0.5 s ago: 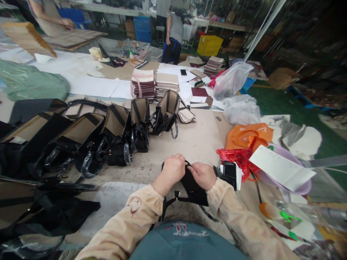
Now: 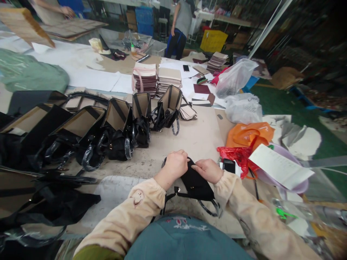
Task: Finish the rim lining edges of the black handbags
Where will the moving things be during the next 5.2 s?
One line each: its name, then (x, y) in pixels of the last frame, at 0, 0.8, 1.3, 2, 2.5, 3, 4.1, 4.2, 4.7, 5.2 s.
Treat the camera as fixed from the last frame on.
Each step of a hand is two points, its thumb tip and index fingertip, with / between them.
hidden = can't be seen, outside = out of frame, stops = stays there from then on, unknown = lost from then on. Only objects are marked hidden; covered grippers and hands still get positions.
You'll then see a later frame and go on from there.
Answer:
black handbag: (185, 186) (184, 183) (183, 183) (183, 182) (182, 183) (182, 182) (180, 181) (180, 181) (180, 182) (176, 181)
left hand: (188, 159)/(185, 160) (186, 159)/(185, 160) (181, 160)/(184, 157) (182, 158)/(182, 160) (184, 157)/(183, 159) (183, 157)/(184, 158) (179, 158)/(181, 156) (179, 157)/(181, 155) (179, 157)/(181, 155) (180, 154)/(180, 152)
right hand: (192, 165)/(197, 172) (190, 160)/(192, 165) (191, 159)/(192, 164) (189, 161)/(191, 164) (189, 161)/(190, 164) (186, 160)/(190, 163) (187, 156)/(188, 161) (187, 156)/(188, 161) (186, 155)/(187, 160) (185, 152)/(184, 157)

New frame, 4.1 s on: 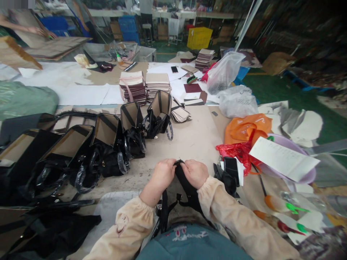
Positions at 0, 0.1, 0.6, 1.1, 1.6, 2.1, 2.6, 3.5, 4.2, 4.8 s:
black handbag: (178, 192) (178, 192) (178, 193) (174, 192) (173, 195) (171, 195) stops
left hand: (174, 166)/(176, 164) (174, 166)/(176, 163) (175, 165)/(176, 163) (175, 162)/(175, 160) (175, 162)/(175, 162) (170, 165)/(171, 158) (175, 162)/(174, 161) (176, 162)/(174, 163) (176, 158)/(176, 157) (174, 159)/(180, 156)
right hand: (182, 163)/(185, 168) (182, 164)/(185, 168) (181, 162)/(183, 167) (180, 160)/(180, 165) (181, 162)/(182, 165) (180, 161)/(182, 164) (181, 161)/(182, 165) (181, 161)/(182, 165) (184, 188)/(182, 187) (178, 188)/(178, 185)

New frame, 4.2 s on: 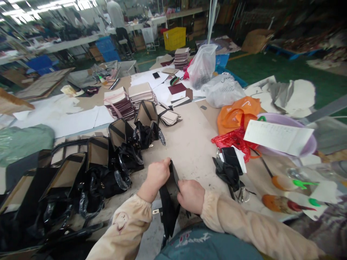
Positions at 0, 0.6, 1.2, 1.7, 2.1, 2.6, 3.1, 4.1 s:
left hand: (169, 164)/(169, 162) (167, 165)/(173, 160) (168, 165)/(173, 161) (170, 164)/(171, 163) (170, 164)/(170, 166) (171, 163)/(169, 166) (168, 166)/(170, 164) (159, 174)/(158, 171)
right hand: (182, 192)/(181, 191) (177, 193)/(177, 190) (173, 181)/(179, 180) (175, 172)/(175, 167) (174, 166)/(176, 167) (175, 164)/(176, 167) (174, 165)/(176, 167) (173, 169)/(171, 165)

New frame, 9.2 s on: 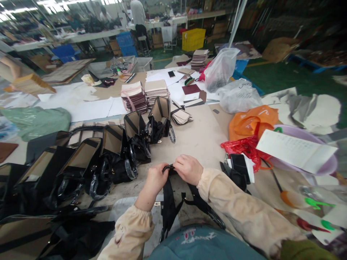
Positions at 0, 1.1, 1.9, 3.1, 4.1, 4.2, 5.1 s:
black handbag: (181, 197) (180, 197) (180, 197) (182, 199) (183, 213) (183, 224) (188, 207)
left hand: (167, 169)/(170, 167) (169, 169)/(171, 168) (169, 169)/(171, 168) (170, 183)/(168, 175) (157, 207)/(163, 194) (153, 222)/(162, 201) (168, 201)/(173, 191)
right hand: (175, 168)/(177, 169) (173, 167)/(174, 170) (173, 166)/(173, 168) (183, 166)/(178, 157) (209, 192)/(195, 168) (216, 198)/(198, 168) (211, 199)/(201, 177)

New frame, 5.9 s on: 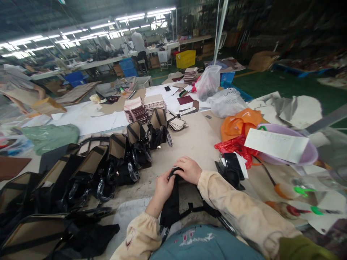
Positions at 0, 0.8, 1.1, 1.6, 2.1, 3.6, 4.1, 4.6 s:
black handbag: (183, 200) (184, 200) (184, 200) (184, 199) (184, 198) (187, 195) (185, 179) (185, 179)
small black fabric piece: (229, 176) (229, 176) (229, 176) (229, 176) (229, 176) (231, 176) (234, 169) (239, 189)
left hand: (173, 175)/(175, 168) (174, 175)/(177, 170) (174, 175)/(177, 170) (174, 176)/(177, 171) (174, 175)/(177, 170) (175, 175)/(172, 167) (232, 183)/(235, 163) (223, 176)/(230, 177)
right hand: (175, 172)/(174, 167) (176, 171)/(177, 173) (176, 170)/(177, 173) (175, 168)/(174, 169) (174, 167)/(174, 171) (228, 170)/(228, 174) (228, 167)/(223, 170) (238, 178)/(236, 181)

